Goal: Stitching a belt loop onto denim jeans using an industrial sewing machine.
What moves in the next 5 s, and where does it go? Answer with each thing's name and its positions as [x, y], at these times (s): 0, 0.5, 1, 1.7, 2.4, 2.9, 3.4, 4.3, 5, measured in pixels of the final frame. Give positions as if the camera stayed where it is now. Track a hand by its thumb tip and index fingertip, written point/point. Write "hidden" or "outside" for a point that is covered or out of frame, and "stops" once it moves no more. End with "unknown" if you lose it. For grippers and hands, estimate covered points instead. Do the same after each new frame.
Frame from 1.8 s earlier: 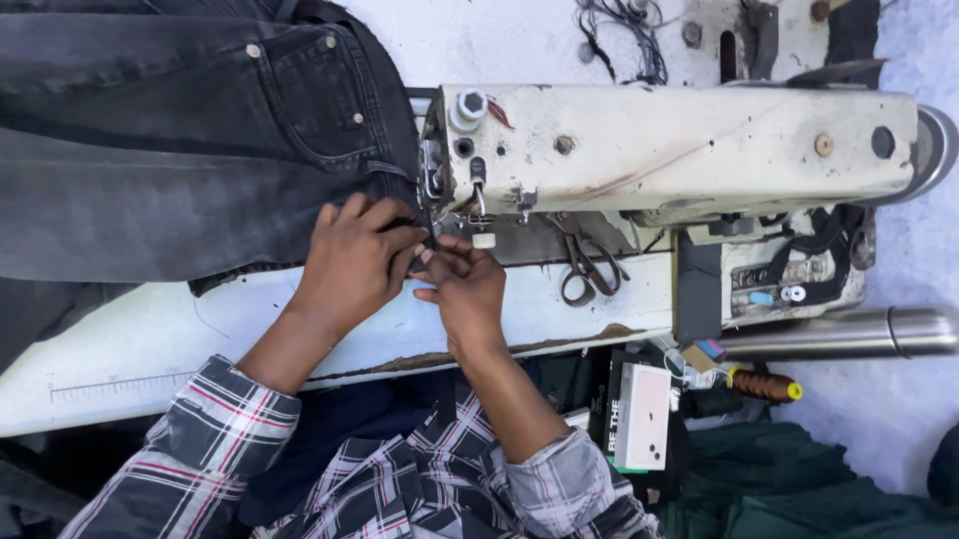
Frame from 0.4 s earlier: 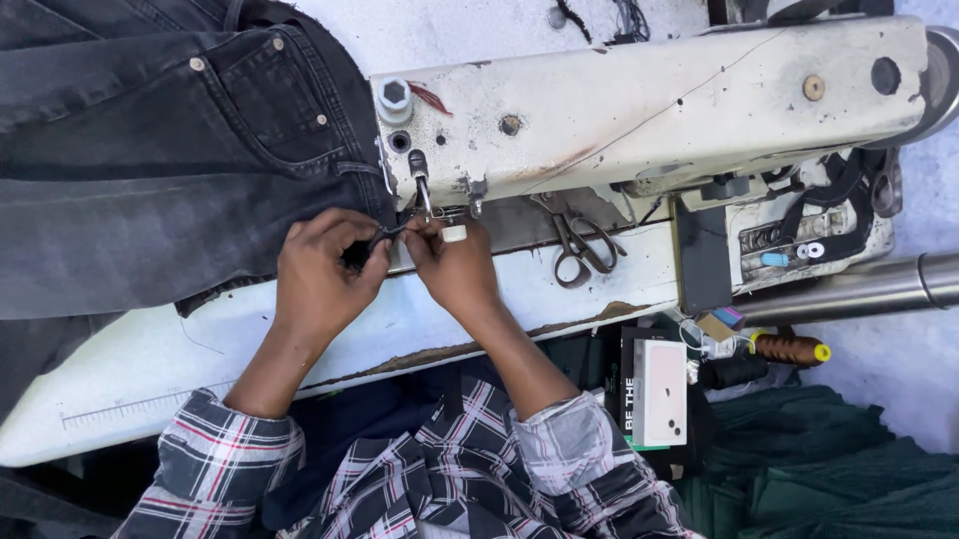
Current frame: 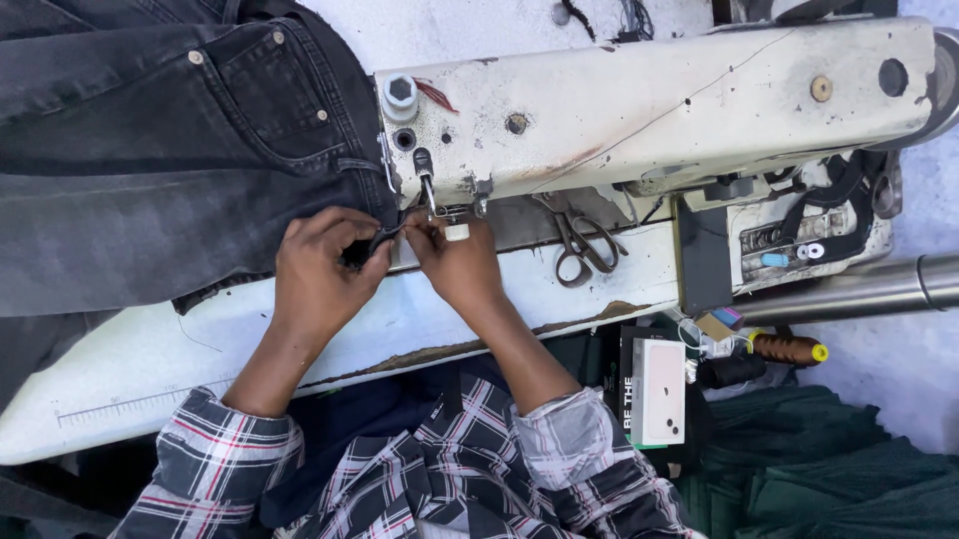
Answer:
dark grey denim jeans: [180, 162] [187, 166] [184, 162] [200, 172] [215, 178] [215, 177] [211, 172] [199, 163] [180, 164]
metal scissors: [577, 243] [577, 243] [577, 243] [577, 243] [577, 243] [577, 243] [577, 243] [572, 266] [539, 258]
small dark denim scrap: hidden hidden hidden hidden hidden hidden hidden [411, 297] [373, 282]
left hand: [383, 248]/[371, 237] [398, 256]/[389, 251] [403, 283]/[401, 256] [402, 257]/[402, 235] [405, 255]/[400, 231] [404, 256]/[399, 236] [399, 270]/[411, 250] [424, 289]/[409, 281] [401, 320]/[382, 316]
right hand: [409, 231]/[413, 222] [422, 231]/[415, 250] [415, 240]/[420, 253] [429, 260]/[418, 249] [438, 272]/[418, 248] [433, 264]/[419, 250] [442, 260]/[439, 243] [589, 287]/[582, 278] [573, 291]/[597, 273]

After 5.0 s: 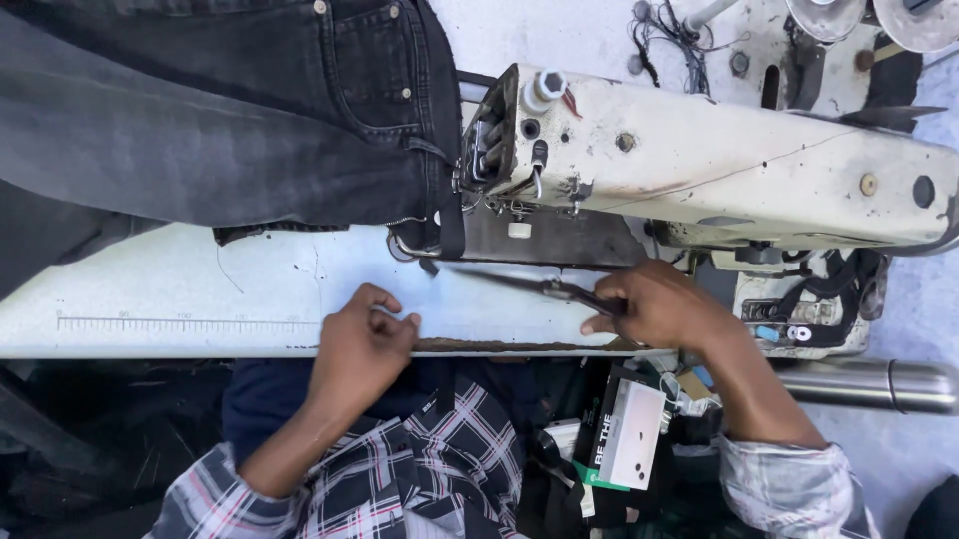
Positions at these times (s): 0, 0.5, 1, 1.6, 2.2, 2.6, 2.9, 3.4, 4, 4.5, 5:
dark grey denim jeans: [240, 112] [247, 115] [246, 114] [243, 114] [234, 115] [229, 122] [226, 122] [238, 124] [249, 130] [265, 137] [269, 136]
metal scissors: [554, 290] [622, 268] [598, 272] stops
left hand: [415, 320]/[395, 312] [450, 267]/[449, 237] [440, 271]/[439, 262] [417, 261]/[427, 229] [411, 259]/[422, 244] [431, 269]/[430, 249] [433, 262]/[429, 241] [435, 261]/[438, 240] [426, 261]/[437, 237] [437, 263]/[442, 237] [438, 257]/[438, 232]
right hand: [583, 329]/[605, 317] [606, 286]/[625, 262] [465, 261]/[453, 272] [427, 258]/[439, 248] [432, 266]/[443, 251] [448, 262]/[452, 226] [447, 257]/[448, 233] [463, 240]/[467, 235] [445, 253]/[446, 267] [481, 265]/[485, 255] [458, 281]/[449, 254]

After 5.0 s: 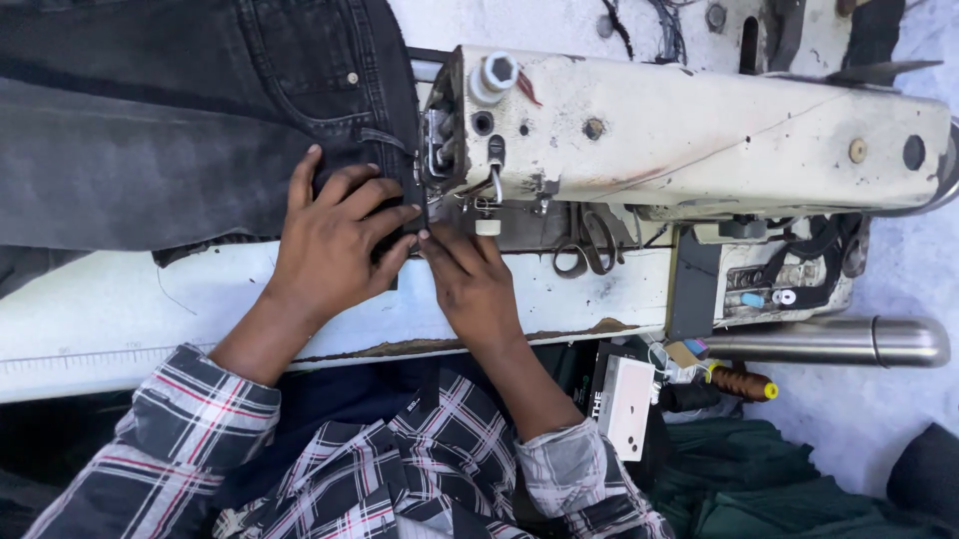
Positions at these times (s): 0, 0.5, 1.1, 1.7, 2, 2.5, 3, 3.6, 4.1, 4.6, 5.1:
dark grey denim jeans: [210, 120] [203, 131] [212, 126] [211, 129] [224, 146] [142, 160] [78, 158] [24, 152] [16, 221] outside outside
metal scissors: [584, 240] [584, 240] [584, 240] [584, 240] [584, 240] [559, 261] [511, 315] [518, 310] [579, 249] stops
left hand: [409, 238]/[407, 211] [400, 219]/[403, 205] [402, 199]/[394, 184] [404, 203]/[397, 174] [402, 200]/[391, 177] [386, 186]/[377, 158] [352, 170]/[331, 141] [311, 272]/[308, 227] [315, 320]/[304, 297] [317, 325]/[306, 308] [326, 383]/[312, 320]
right hand: [434, 261]/[421, 234] [430, 246]/[420, 228] [432, 230]/[416, 205] [430, 217]/[419, 201] [419, 210]/[451, 187] [561, 266]/[578, 255] [517, 340]/[510, 352] [509, 347]/[520, 347] [423, 322]/[409, 297] [421, 358]/[454, 366] [387, 373]/[433, 371]

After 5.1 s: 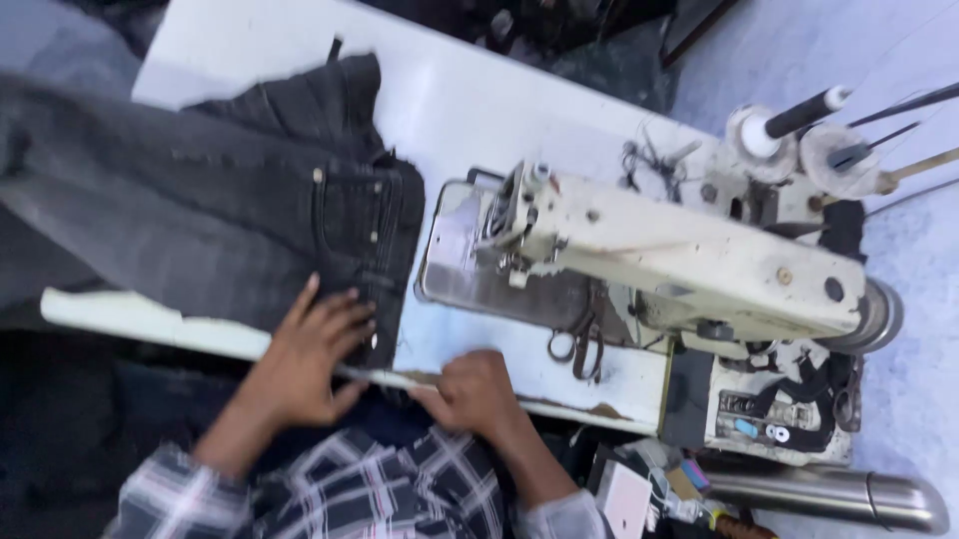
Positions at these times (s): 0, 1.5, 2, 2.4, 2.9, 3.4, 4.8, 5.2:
dark grey denim jeans: [217, 210] [133, 248] [119, 254] [24, 278] [302, 404] [312, 398] [306, 412] [309, 411]
left hand: [362, 384]/[370, 326] [292, 371]/[283, 353] [280, 361]/[267, 337] [35, 398]/[44, 392] [394, 262]/[404, 249] [417, 282]/[427, 264] [386, 291]/[390, 282] [424, 284]/[421, 272]
right hand: [413, 386]/[451, 393] [340, 343]/[329, 339] [315, 359]/[307, 327] [241, 374]/[200, 342] [408, 425]/[408, 404] [426, 294]/[424, 284] [389, 357]/[372, 353] [475, 309]/[444, 292]

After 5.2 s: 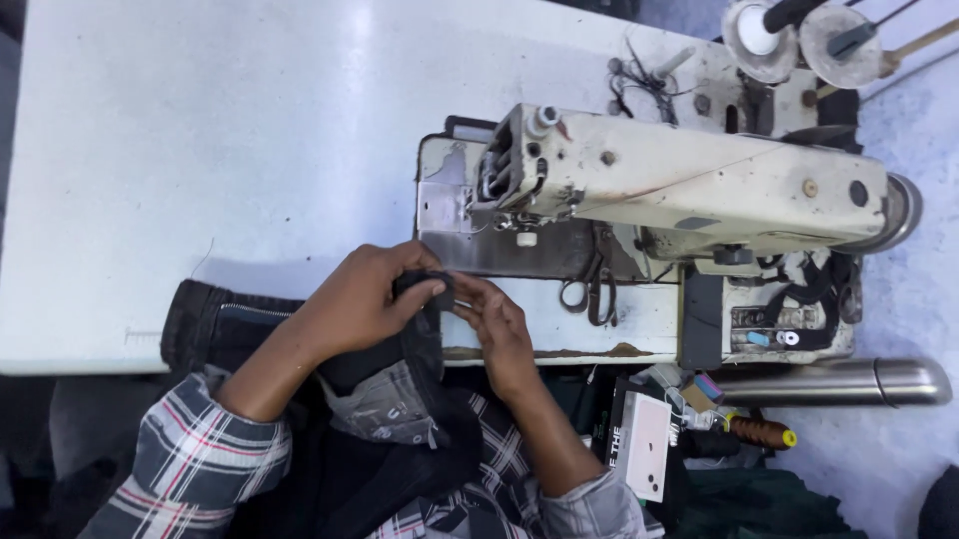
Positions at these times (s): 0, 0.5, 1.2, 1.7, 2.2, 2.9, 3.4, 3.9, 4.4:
dark grey denim jeans: [345, 442] [346, 437] [349, 434] [349, 432] [370, 427] [363, 418] [367, 426] [369, 422] [381, 420]
left hand: [441, 285]/[434, 270] [436, 298]/[432, 277] [434, 287]/[434, 265] [457, 269]/[454, 252] [464, 254]/[456, 249] [448, 270]/[459, 247] [442, 279]/[469, 249] [450, 287]/[468, 256] [454, 288]/[469, 254]
right hand: [495, 292]/[456, 277] [449, 290]/[449, 281] [449, 284]/[448, 280] [471, 272]/[472, 265] [482, 262]/[485, 251] [473, 280]/[473, 252] [477, 295]/[469, 264] [481, 292]/[480, 271] [478, 290]/[478, 272]

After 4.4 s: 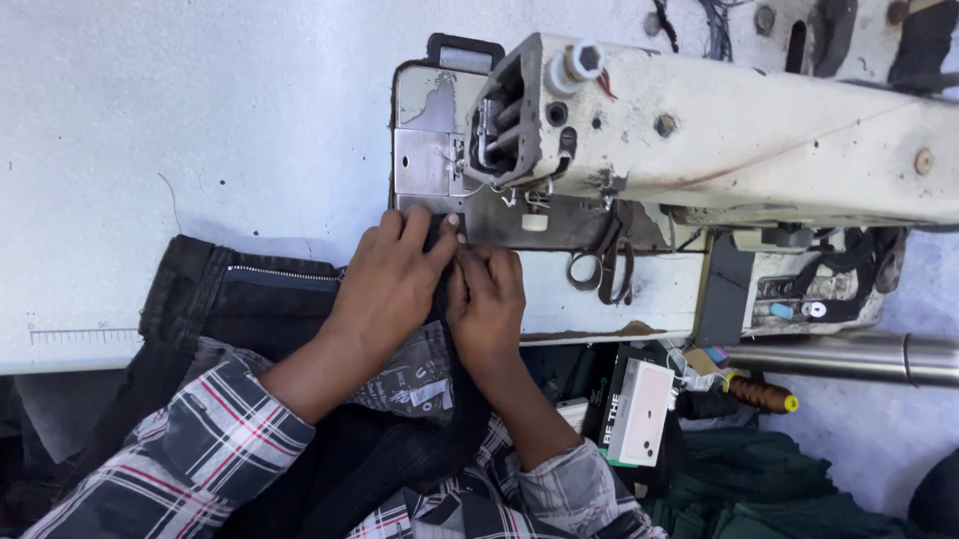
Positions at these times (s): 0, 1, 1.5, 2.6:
dark grey denim jeans: [337, 427] [339, 403] [343, 406] [342, 397]
left hand: [428, 264]/[448, 220] [429, 232]/[441, 182] [427, 223]/[441, 179] [436, 208]/[447, 162]
right hand: [458, 265]/[459, 244] [448, 238]/[450, 205] [447, 239]/[449, 203] [457, 220]/[461, 193]

